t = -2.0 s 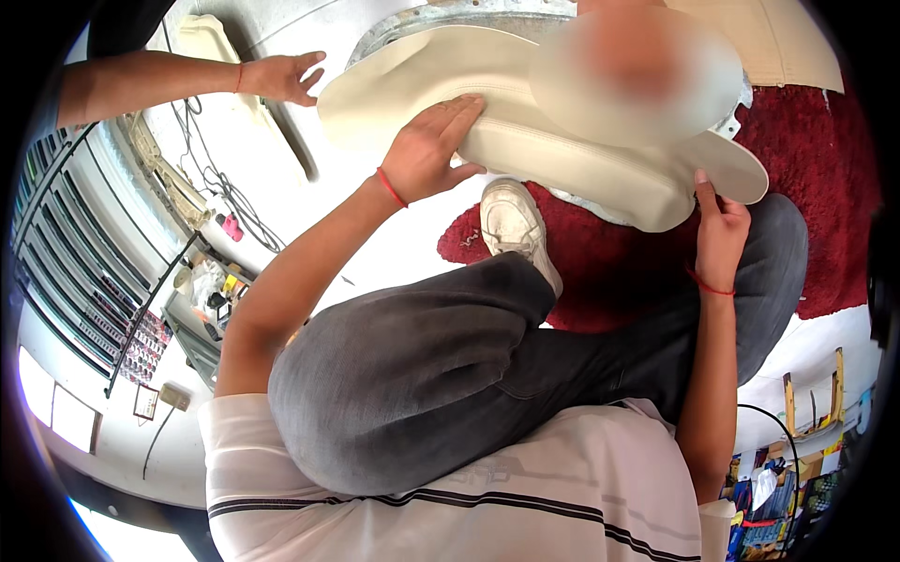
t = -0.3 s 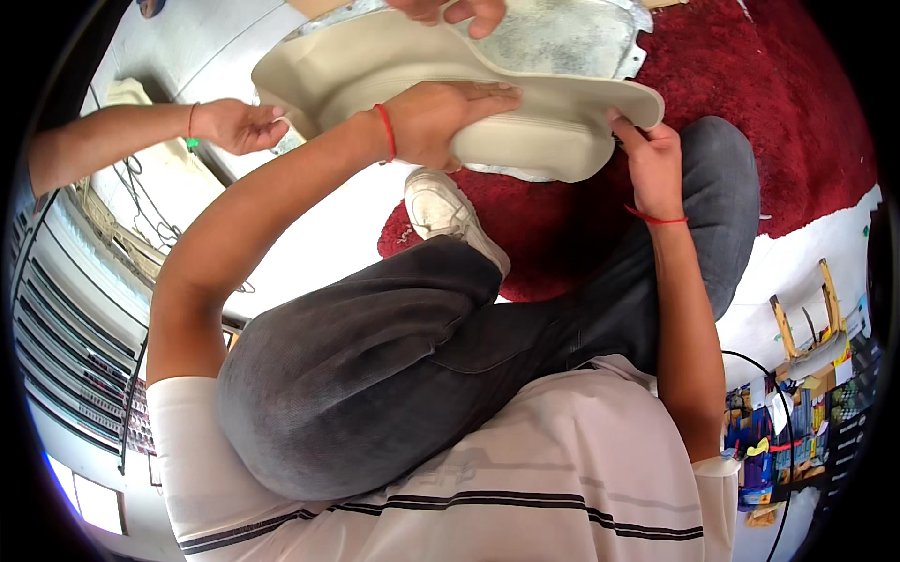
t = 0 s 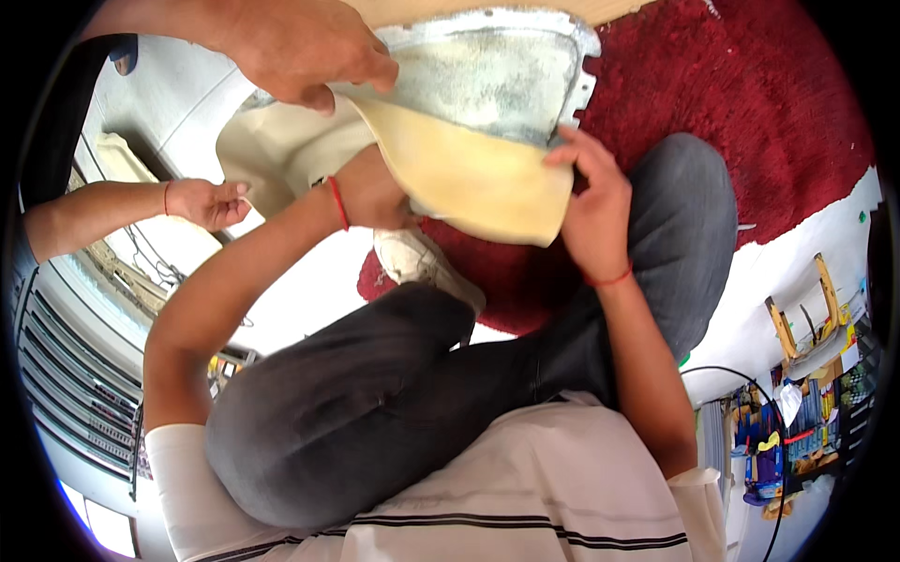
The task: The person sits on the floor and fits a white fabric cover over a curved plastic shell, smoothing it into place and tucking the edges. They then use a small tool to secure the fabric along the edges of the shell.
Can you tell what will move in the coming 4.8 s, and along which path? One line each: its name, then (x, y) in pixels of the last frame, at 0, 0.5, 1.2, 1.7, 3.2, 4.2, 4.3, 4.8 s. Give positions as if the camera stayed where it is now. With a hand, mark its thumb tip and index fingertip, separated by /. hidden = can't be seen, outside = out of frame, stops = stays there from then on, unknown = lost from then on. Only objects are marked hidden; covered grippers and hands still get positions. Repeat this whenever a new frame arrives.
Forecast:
cream fabric cover: (401, 148) (424, 124) (413, 144) (407, 160) (394, 131) (377, 148) (380, 145) (391, 148)
left hand: (423, 216)/(461, 169) (457, 206)/(529, 155) (455, 204)/(519, 154) (509, 218)/(556, 199) (463, 174)/(510, 140) (483, 206)/(533, 170) (491, 204)/(540, 172) (535, 163)/(518, 146)
right hand: (550, 177)/(550, 159) (564, 127)/(567, 129) (574, 122)/(570, 107) (575, 114)/(569, 103) (450, 179)/(510, 148) (543, 148)/(544, 157) (546, 148)/(548, 156) (547, 154)/(542, 161)

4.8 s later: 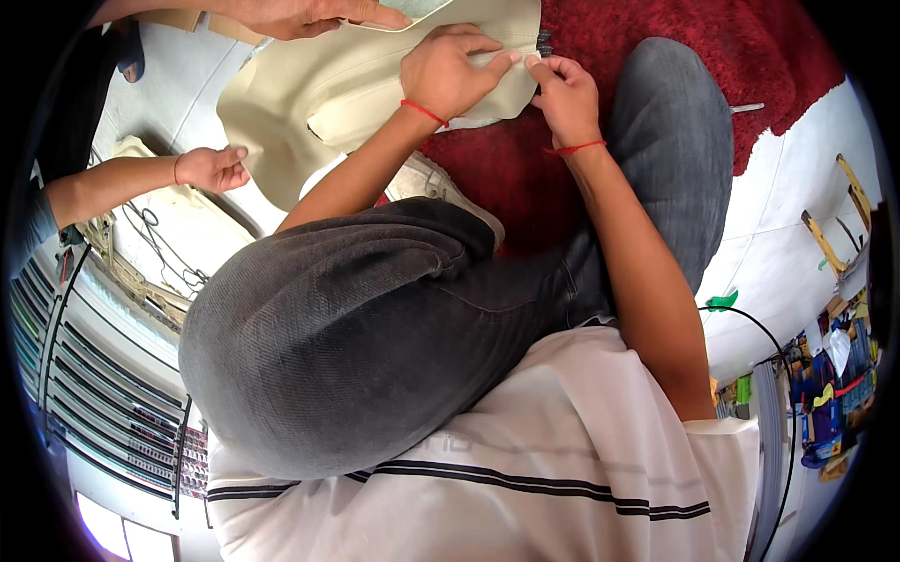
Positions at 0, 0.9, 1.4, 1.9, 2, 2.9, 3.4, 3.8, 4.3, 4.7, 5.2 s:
cream fabric cover: (377, 77) (384, 71) (386, 73) (380, 59) (383, 59) (333, 85) (345, 73) (349, 74) (341, 81) (333, 87) (363, 70)
left hand: (512, 56)/(494, 50) (516, 68)/(497, 43) (524, 92)/(513, 53) (458, 83)/(436, 55) (408, 87)/(388, 63) (342, 124)/(313, 89) (353, 105)/(340, 64) (361, 93)/(354, 48) (340, 138)/(305, 98) (344, 105)/(344, 65) (396, 105)/(415, 45)
right hand: (527, 59)/(528, 70) (528, 66)/(536, 70) (528, 48)/(530, 61) (542, 33)/(563, 30) (518, 31)/(533, 27) (286, 35)/(281, 14) (282, 21)/(294, 13) (291, 30)/(289, 17) (292, 21)/(282, 15) outside (541, 29)/(551, 8)

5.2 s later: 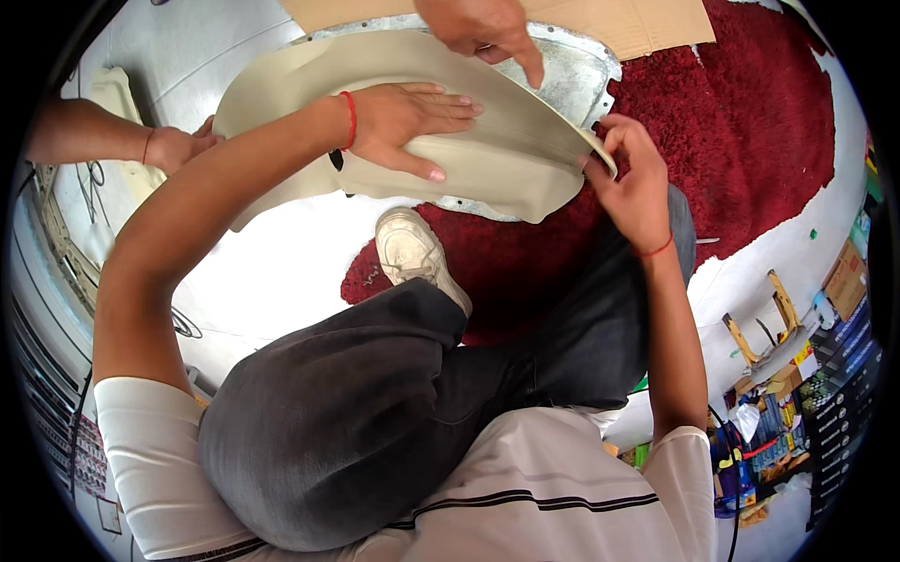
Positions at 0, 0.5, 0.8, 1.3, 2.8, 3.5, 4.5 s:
cream fabric cover: (415, 124) (429, 129) (423, 127) (422, 127) (421, 131) (431, 127) (435, 126)
left hand: (435, 175)/(467, 118) (501, 183)/(543, 132) (534, 181)/(572, 128) (479, 162)/(502, 112) (545, 117)/(578, 73) (523, 118)/(560, 80) (540, 124)/(575, 81)
right hand: (590, 157)/(610, 147) (598, 113)/(605, 103) (599, 111)/(608, 112) (589, 72)/(597, 49) (603, 42)/(597, 39) (592, 50)/(588, 45) (601, 41)/(600, 42)

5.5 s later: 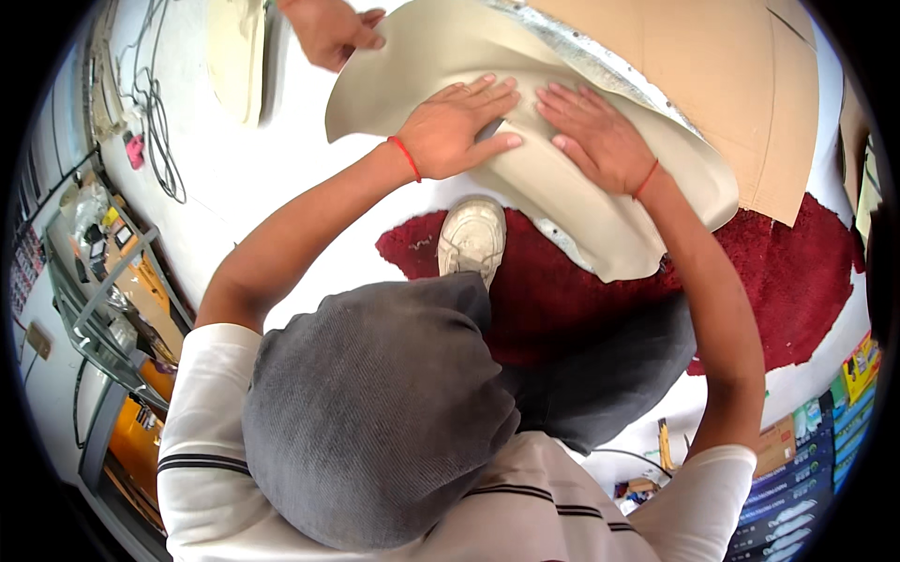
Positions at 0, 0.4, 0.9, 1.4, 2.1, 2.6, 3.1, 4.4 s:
cream fabric cover: (532, 138) (542, 131) (536, 131) (536, 128) (535, 130) (533, 128) (538, 122) (521, 113)
left hand: (516, 144)/(519, 99) (530, 142)/(526, 93) (524, 142)/(517, 85) (523, 143)/(518, 84) (524, 142)/(521, 86) (528, 150)/(511, 92) (527, 153)/(482, 81) (520, 111)/(466, 49)
right hand: (562, 140)/(545, 106) (556, 112)/(525, 79) (541, 101)/(510, 67) (537, 95)/(506, 61) (530, 83)/(500, 53) (505, 74)/(469, 49) (510, 70)/(472, 51) (507, 69)/(478, 34)

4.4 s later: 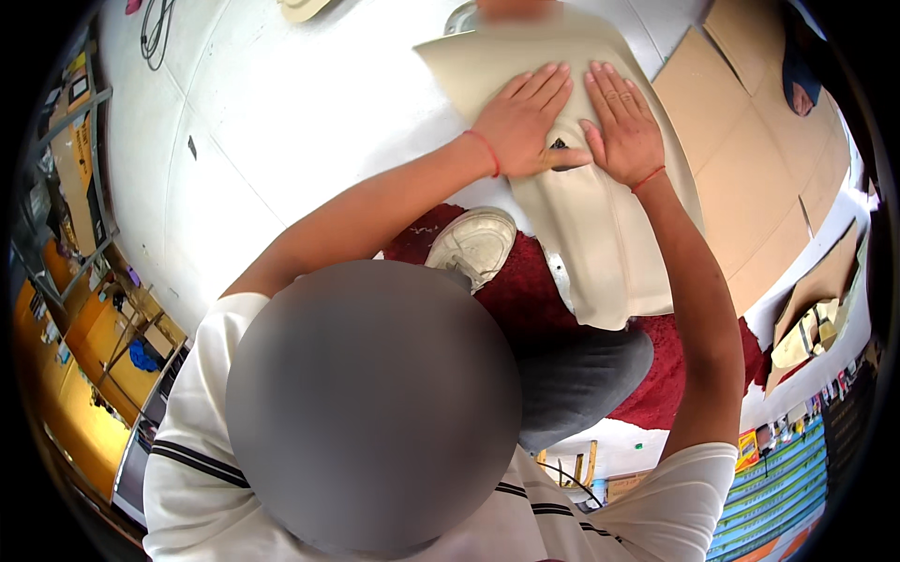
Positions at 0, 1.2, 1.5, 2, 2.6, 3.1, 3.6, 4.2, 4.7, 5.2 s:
left hand: (585, 162)/(568, 78) (577, 102)/(587, 45) (572, 77)/(584, 23) (551, 82)/(548, 7) (556, 81)/(557, 14) (541, 61)/(551, 9) (552, 94)/(538, 15) unknown
right hand: (589, 118)/(589, 76) (581, 111)/(579, 69) (588, 113)/(583, 72) (566, 75)/(569, 36) (624, 172)/(644, 141) (635, 231)/(659, 205) (611, 194)/(625, 160) (591, 86)/(592, 57) (603, 53)/(631, 58) (596, 50)/(637, 38)

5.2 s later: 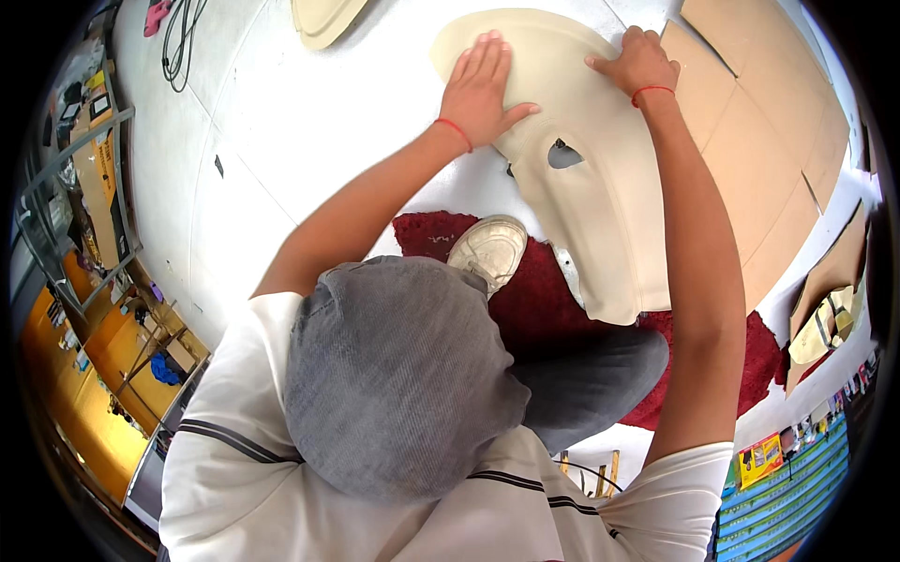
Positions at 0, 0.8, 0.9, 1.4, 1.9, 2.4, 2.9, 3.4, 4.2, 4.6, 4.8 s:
cream fabric cover: (588, 160) (585, 162) (584, 164) (580, 167) (580, 161) (579, 160) (581, 165) (588, 171) (606, 190) (594, 187) (591, 191)
left hand: (537, 110)/(511, 46) (492, 73)/(480, 34) (488, 67)/(477, 30) (504, 109)/(518, 57) (490, 94)/(515, 54) (513, 108)/(528, 58) (517, 192)/(520, 146) (528, 208)/(520, 158) (577, 208)/(605, 170) (557, 133)/(601, 78) (558, 137)/(598, 74)
right hand: (590, 63)/(628, 47) (581, 140)/(568, 120) (560, 143)/(548, 125) (547, 131)/(529, 116) (540, 136)/(529, 118) (551, 125)/(536, 114) (538, 116)/(528, 114) (559, 169)/(595, 148) (586, 220)/(610, 207) (578, 226)/(606, 209) (575, 226)/(603, 208)

